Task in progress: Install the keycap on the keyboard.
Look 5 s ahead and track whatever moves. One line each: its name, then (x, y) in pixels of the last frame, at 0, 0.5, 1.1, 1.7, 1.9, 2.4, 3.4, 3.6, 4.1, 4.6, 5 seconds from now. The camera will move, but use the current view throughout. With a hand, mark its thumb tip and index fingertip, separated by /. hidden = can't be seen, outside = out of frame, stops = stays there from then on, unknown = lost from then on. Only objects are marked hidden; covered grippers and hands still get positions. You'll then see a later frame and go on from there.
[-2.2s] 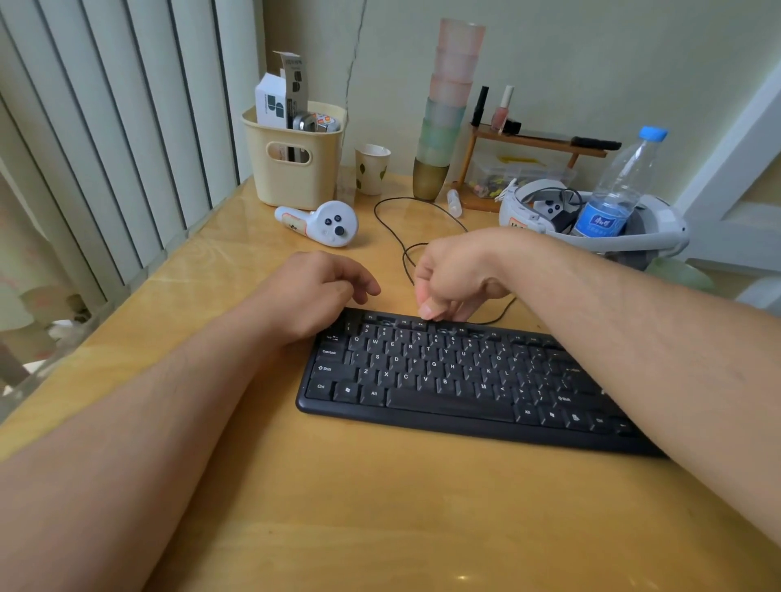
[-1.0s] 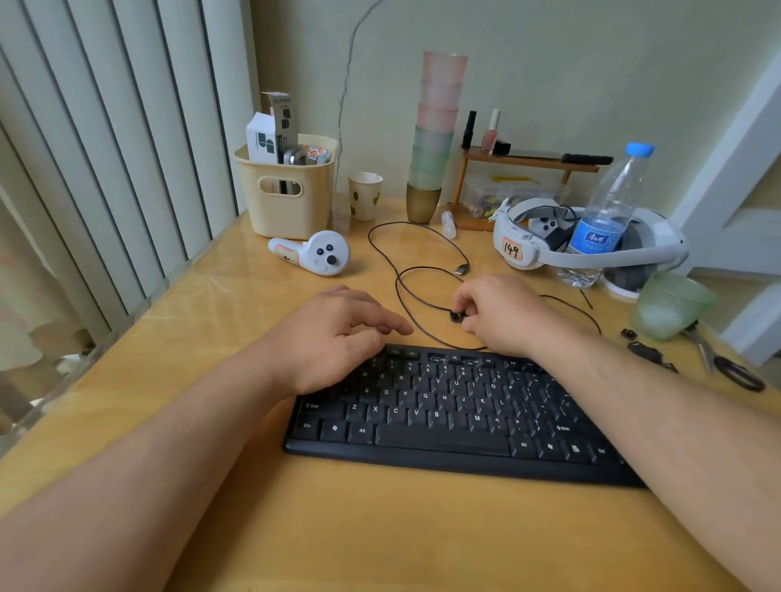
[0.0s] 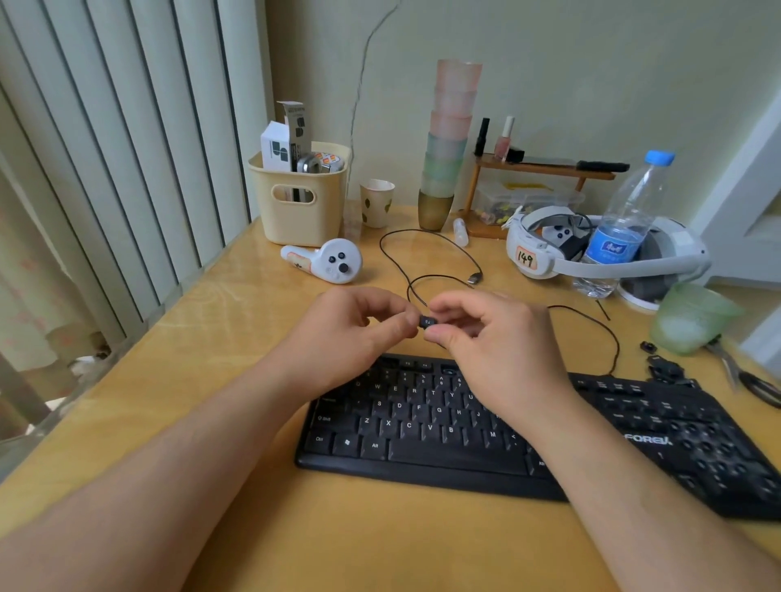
small black keycap: (427, 322) (429, 327) (426, 335) (450, 309) (470, 349) (452, 363) (452, 365) (454, 366) (455, 364) (442, 366) (442, 366)
left hand: (417, 314)/(421, 323) (413, 322)/(422, 313) (417, 333)/(417, 334) (413, 329)/(415, 309) (401, 322)/(401, 308) (403, 322)/(404, 312) (403, 321)/(406, 312) (403, 321)/(406, 313) (404, 329)/(407, 331) (409, 338)/(424, 358) (412, 333)/(422, 352)
right hand: (428, 333)/(426, 303) (422, 343)/(414, 314) (411, 353)/(424, 337) (450, 312)/(452, 315) (467, 356)/(470, 352) (447, 370)/(451, 366) (448, 368)/(454, 364) (451, 371)/(454, 361) (445, 372)/(461, 356) (494, 302)/(498, 297) (461, 326)/(459, 328)

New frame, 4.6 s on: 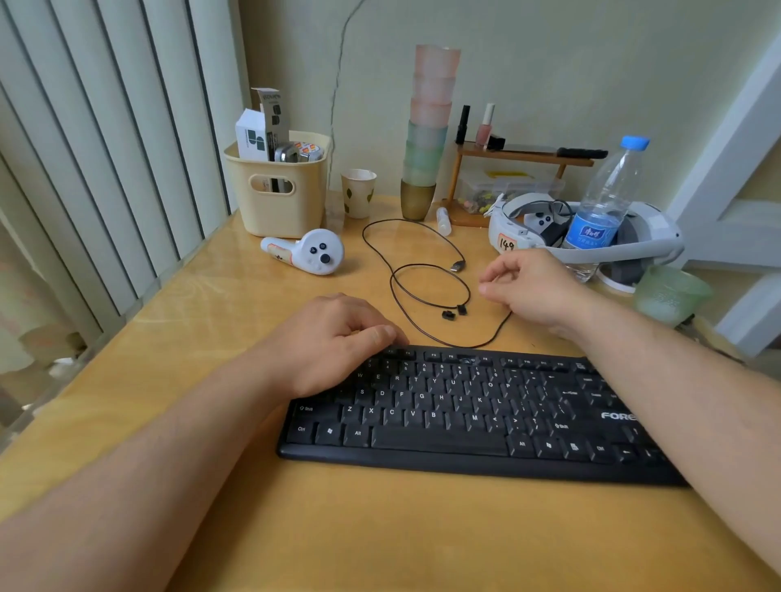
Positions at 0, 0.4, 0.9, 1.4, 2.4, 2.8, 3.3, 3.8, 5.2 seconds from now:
small black keycap: (448, 315) (446, 312) (406, 311) (410, 314) (404, 308) (381, 303) (363, 319) (364, 352) (375, 349)
left hand: (391, 326)/(407, 345) (393, 320)/(404, 340) (400, 320)/(401, 300) (406, 328)/(404, 315) (387, 305)/(383, 269) (378, 295)/(374, 316) (349, 284)/(353, 311) (339, 313)/(341, 318) (358, 323)/(358, 327)
right hand: (476, 288)/(479, 283) (444, 313)/(442, 315) (414, 311)/(400, 309) (417, 308)/(407, 308) (403, 318)/(408, 306) (377, 311)/(378, 304) (371, 317)/(371, 320) (370, 355)/(372, 350) (375, 349)/(375, 343)

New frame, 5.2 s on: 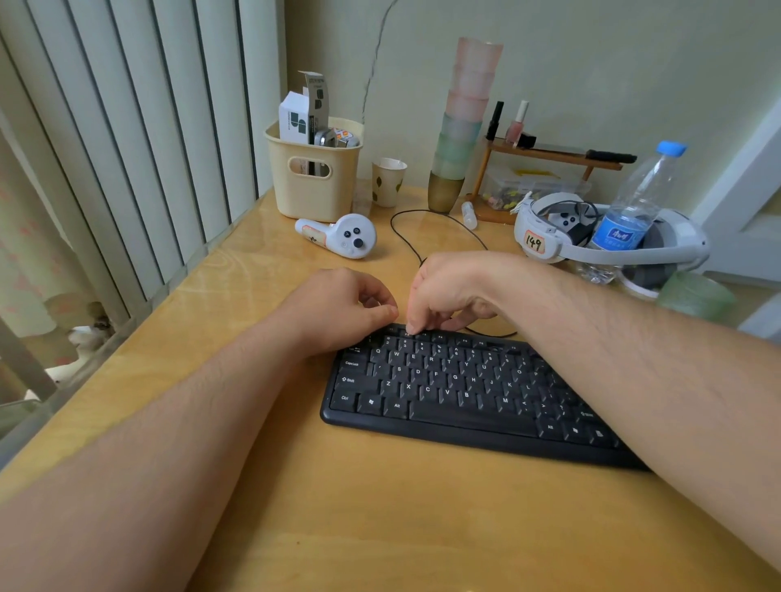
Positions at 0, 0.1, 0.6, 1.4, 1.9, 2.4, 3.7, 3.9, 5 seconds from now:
small black keycap: hidden hidden hidden hidden (553, 285) (545, 295) (429, 279) (381, 288) (355, 325)
left hand: (394, 305)/(392, 310) (394, 305)/(394, 310) (407, 310)/(405, 317) (523, 293)/(520, 301) (505, 267)/(509, 272) (535, 293)/(536, 307) (421, 279)/(418, 263) (367, 284)/(368, 277) (355, 312)/(354, 320)
right hand: (408, 332)/(408, 326) (409, 330)/(409, 323) (407, 334)/(418, 319) (545, 284)/(537, 281) (543, 292)/(544, 266) (532, 308)/(539, 280) (427, 277)/(415, 277) (387, 287)/(384, 292) (356, 330)/(362, 325)

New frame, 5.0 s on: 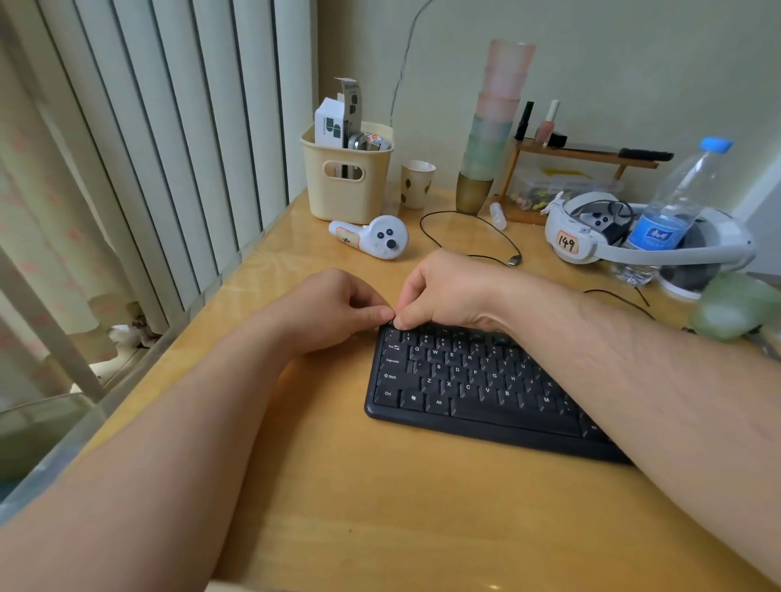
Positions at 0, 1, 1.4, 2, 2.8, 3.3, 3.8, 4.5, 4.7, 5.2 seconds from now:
small black keycap: (523, 302) (523, 302) (523, 302) (523, 302) (523, 302) (523, 302) (523, 302) (567, 300) (567, 309) (586, 296)
left hand: (393, 311)/(391, 319) (388, 311)/(391, 315) (384, 307)/(389, 314) (392, 310)/(391, 316) (390, 302)/(385, 320) (411, 307)/(399, 311) (530, 296)/(534, 295) (560, 302)/(563, 279) (562, 319)/(562, 286) (577, 306)/(568, 288)
right hand: (395, 328)/(401, 324) (392, 324)/(396, 322) (399, 320)/(401, 321) (397, 322)/(396, 318) (398, 320)/(403, 312) (532, 277)/(530, 272) (623, 296)/(614, 290) (602, 309)/(596, 272) (573, 318)/(566, 294) (579, 314)/(584, 295)

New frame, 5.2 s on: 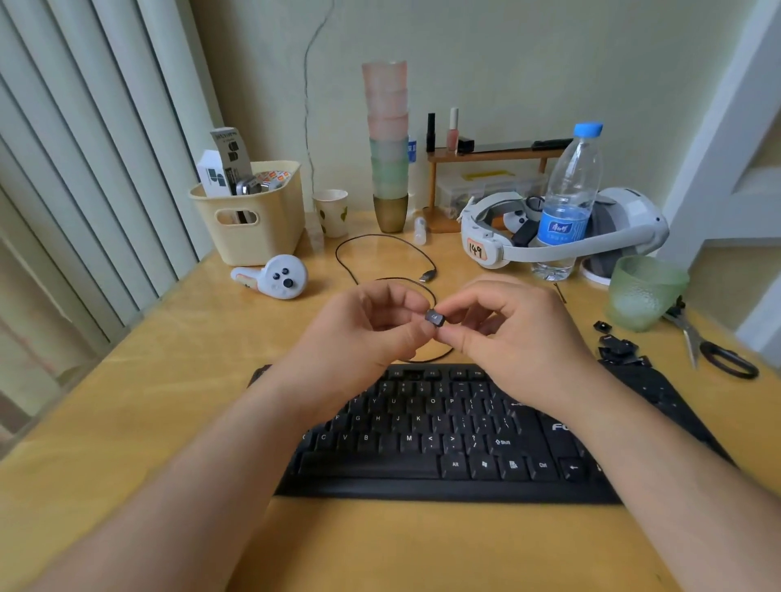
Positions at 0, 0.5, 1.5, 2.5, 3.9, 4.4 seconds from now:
small black keycap: (434, 319) (436, 325) (427, 339) (415, 372) (415, 371) (432, 375)
left hand: (428, 330)/(423, 312) (426, 330)/(433, 305) (343, 312)/(361, 293) (366, 348)/(383, 349) (378, 349)/(395, 347) (398, 352)/(406, 349)
right hand: (437, 337)/(434, 317) (439, 331)/(422, 304) (431, 344)/(433, 340) (421, 377)/(416, 370) (416, 366)/(414, 363) (418, 351)/(423, 344)

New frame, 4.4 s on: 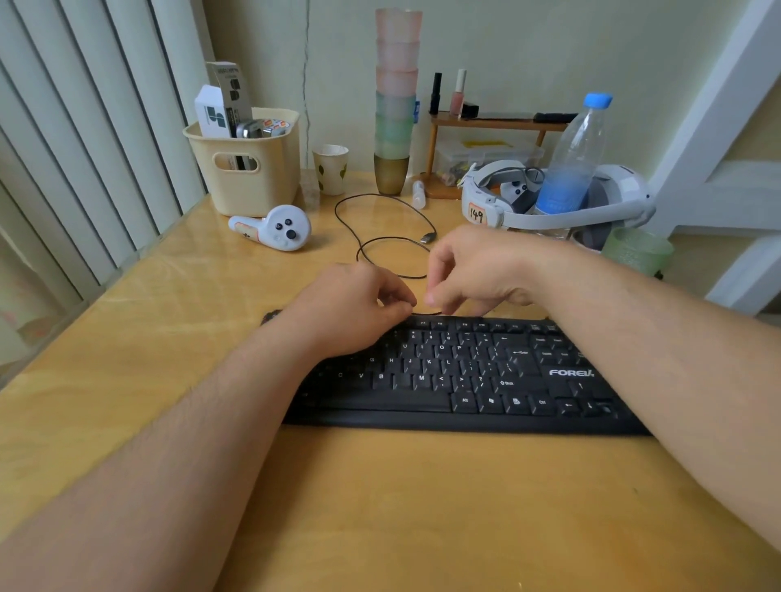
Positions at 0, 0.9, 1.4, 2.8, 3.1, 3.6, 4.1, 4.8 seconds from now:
black number-pad keycap: hidden hidden (605, 294) (612, 268) (613, 265) (607, 269) (610, 279) (644, 353)
left hand: (409, 301)/(415, 300) (602, 296)/(610, 295) (615, 306)/(598, 307) (612, 282)/(610, 255) (600, 272)/(609, 256) (590, 264)/(597, 253) (603, 273)/(611, 276) (557, 326)/(620, 331)
right hand: (427, 302)/(433, 296) (624, 309)/(625, 309) (607, 308)/(596, 308) (607, 270)/(611, 259) (610, 271)/(620, 245) (601, 278)/(615, 252) (599, 290)/(609, 270) (636, 363)/(639, 352)

